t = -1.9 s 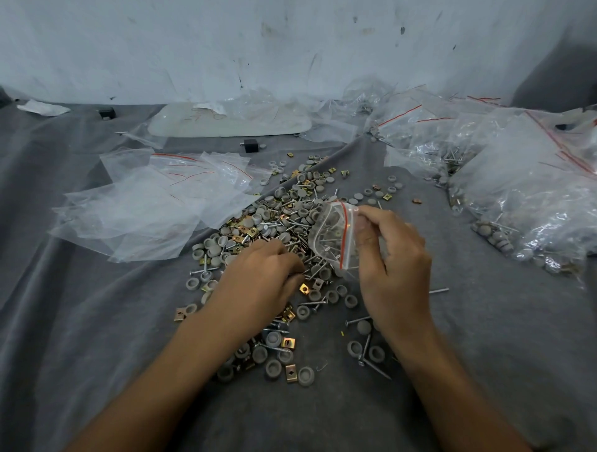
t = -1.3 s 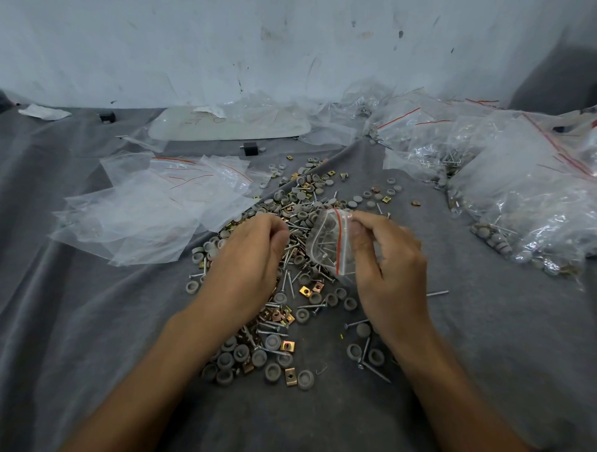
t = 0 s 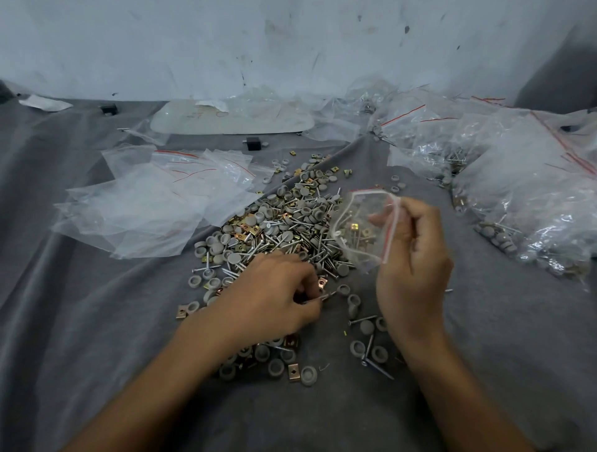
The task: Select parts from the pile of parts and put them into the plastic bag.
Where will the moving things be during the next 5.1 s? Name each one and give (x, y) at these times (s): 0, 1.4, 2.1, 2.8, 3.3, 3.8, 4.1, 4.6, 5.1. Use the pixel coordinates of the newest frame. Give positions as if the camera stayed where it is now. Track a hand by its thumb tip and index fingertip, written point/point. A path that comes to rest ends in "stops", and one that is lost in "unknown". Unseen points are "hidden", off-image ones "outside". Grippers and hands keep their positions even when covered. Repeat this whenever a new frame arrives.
clear zip bag with red stripe: (366, 231) (352, 235) (351, 237) (343, 240) (339, 246) stops
square brass clip nut: (291, 342) (291, 342) (291, 342) (291, 342) (291, 342) (292, 307) hidden hidden hidden
left hand: (326, 300)/(314, 296) (309, 283)/(335, 270) (309, 283)/(311, 270) (297, 232)/(297, 228) (320, 240)/(325, 230) (300, 312)/(290, 293) (295, 284)/(302, 274) (302, 281)/(298, 268) (293, 260)/(291, 265)
right hand: (401, 211)/(387, 202) (386, 214)/(375, 207) (384, 216)/(372, 208) (373, 219)/(361, 213) (364, 222)/(351, 217) stops

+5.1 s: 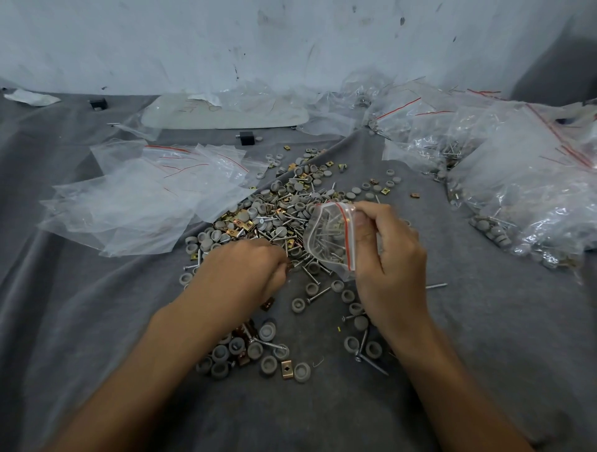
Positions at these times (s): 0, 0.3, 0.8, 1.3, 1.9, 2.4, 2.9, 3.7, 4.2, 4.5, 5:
clear zip bag with red stripe: (332, 240) (331, 240) (331, 240) (331, 242) (329, 242) (328, 241) (328, 241) (329, 241) (322, 254) (322, 253) (321, 249)
left hand: (287, 256)/(285, 261) (284, 231)/(285, 239) (298, 218)/(299, 237) (315, 234)/(312, 244) (301, 237)/(278, 255) (282, 307)/(278, 289) (275, 270)/(283, 269) (288, 272)/(288, 267) (306, 249)/(313, 240) (305, 247)/(313, 238) (294, 225)/(301, 210)
right hand: (360, 216)/(349, 212) (360, 216)/(349, 211) (358, 218)/(347, 213) (355, 218)/(344, 215) (357, 216)/(345, 214) (356, 217)/(344, 213) (356, 217)/(343, 214) (357, 218)/(345, 214) (337, 227)/(325, 223) (337, 228)/(326, 221) (347, 224)/(335, 218)

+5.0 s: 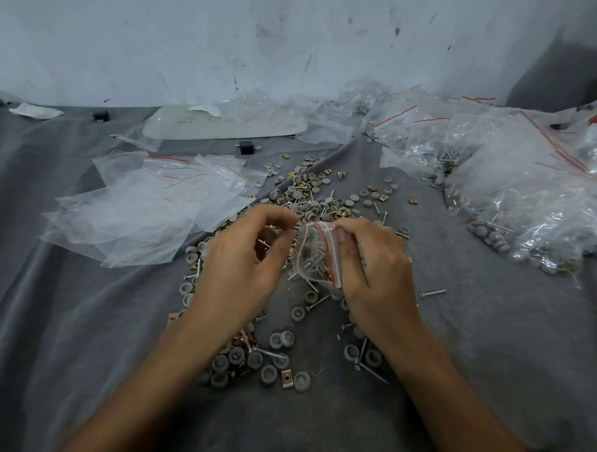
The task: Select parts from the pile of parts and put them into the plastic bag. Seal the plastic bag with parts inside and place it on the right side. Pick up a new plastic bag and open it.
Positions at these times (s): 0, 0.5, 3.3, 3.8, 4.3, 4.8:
clear zip bag with red stripe: (319, 257) (346, 246) (346, 252) outside (588, 213) (588, 213)
left hand: (292, 234)/(298, 220) (308, 222)/(317, 194) unknown
right hand: (344, 233)/(332, 227) (357, 206)/(337, 205) (371, 220)/(363, 229) outside (483, 225)/(513, 197) (379, 251)/(383, 252)

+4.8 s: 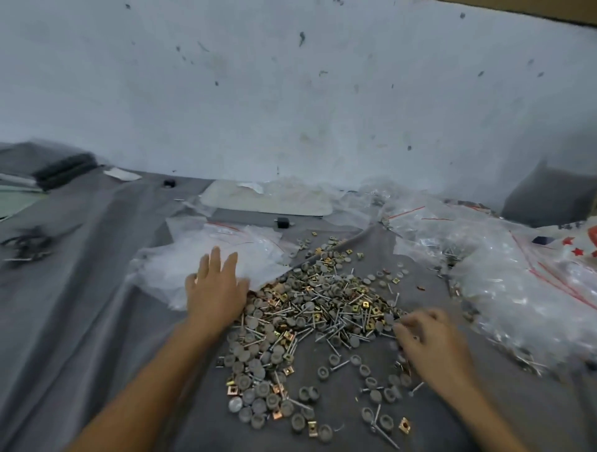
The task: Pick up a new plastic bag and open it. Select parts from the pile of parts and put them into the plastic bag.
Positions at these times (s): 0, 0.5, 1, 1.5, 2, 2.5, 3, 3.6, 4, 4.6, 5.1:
clear zip bag: (229, 261) (236, 260) (309, 245) (313, 292) (321, 310) (339, 356) (367, 364) (422, 367) (477, 347) (407, 326) (384, 317)
left hand: (244, 277)/(234, 256) (275, 275)/(261, 271) (281, 220)/(302, 225) (270, 271)/(276, 282) (333, 295)/(314, 256) (370, 287)/(356, 287) (358, 311)/(359, 306) (378, 301)/(385, 299) (376, 330)/(342, 342) (381, 389)/(377, 372) (349, 372)/(355, 355)
right hand: (392, 326)/(396, 328) (347, 327)/(345, 328) (348, 300)/(352, 276) (346, 327)/(339, 293) (358, 307)/(355, 312) (365, 325)/(366, 326) (373, 330)/(371, 311) (418, 325)/(412, 313) (461, 318)/(463, 297) (408, 303)/(401, 281) (387, 309)/(390, 279)

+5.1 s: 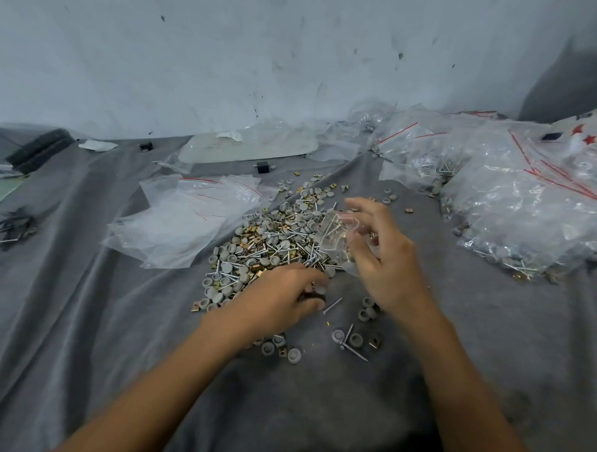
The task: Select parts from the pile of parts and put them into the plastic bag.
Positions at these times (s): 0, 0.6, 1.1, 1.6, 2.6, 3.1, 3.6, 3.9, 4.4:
clear zip bag: (345, 242) (345, 250) (340, 252) (338, 246) (327, 255) (326, 257) (327, 258) (323, 259) (327, 255)
left hand: (322, 300)/(329, 284) (300, 262)/(299, 256) (328, 238)/(325, 215) (297, 287)/(288, 283) (292, 302)/(288, 293) (284, 310)/(287, 301) (299, 295)/(301, 295) (313, 244)/(313, 236) (314, 222)/(312, 217)
right hand: (351, 234)/(348, 201) (353, 239)/(344, 218) (343, 243)/(336, 219) (347, 238)/(347, 210) (335, 246)/(326, 229) (335, 246)/(327, 232) (336, 245)/(327, 231) (334, 244)/(326, 232) (340, 243)/(331, 228)

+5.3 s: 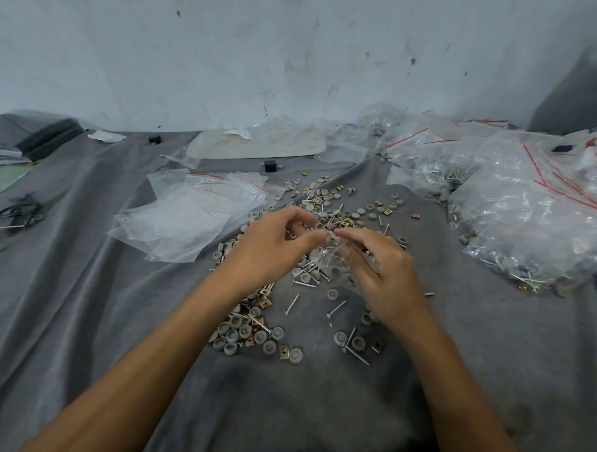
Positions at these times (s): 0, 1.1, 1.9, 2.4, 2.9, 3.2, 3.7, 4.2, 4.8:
clear zip bag: (334, 258) (348, 249) (343, 252) stops
left hand: (325, 230)/(319, 228) (308, 267)/(301, 265) (298, 239)/(292, 251) (324, 227)/(331, 234) (328, 227)/(336, 232) (323, 223)/(332, 220) (314, 254)/(307, 261) (308, 271)/(296, 269) (303, 239)/(299, 247)
right hand: (344, 245)/(337, 229) (364, 235)/(355, 220) (358, 238)/(348, 223) (356, 241)/(345, 225) (357, 239)/(346, 226) (357, 240)/(346, 225) (362, 235)/(353, 221) (361, 237)/(352, 222) (360, 237)/(349, 223)

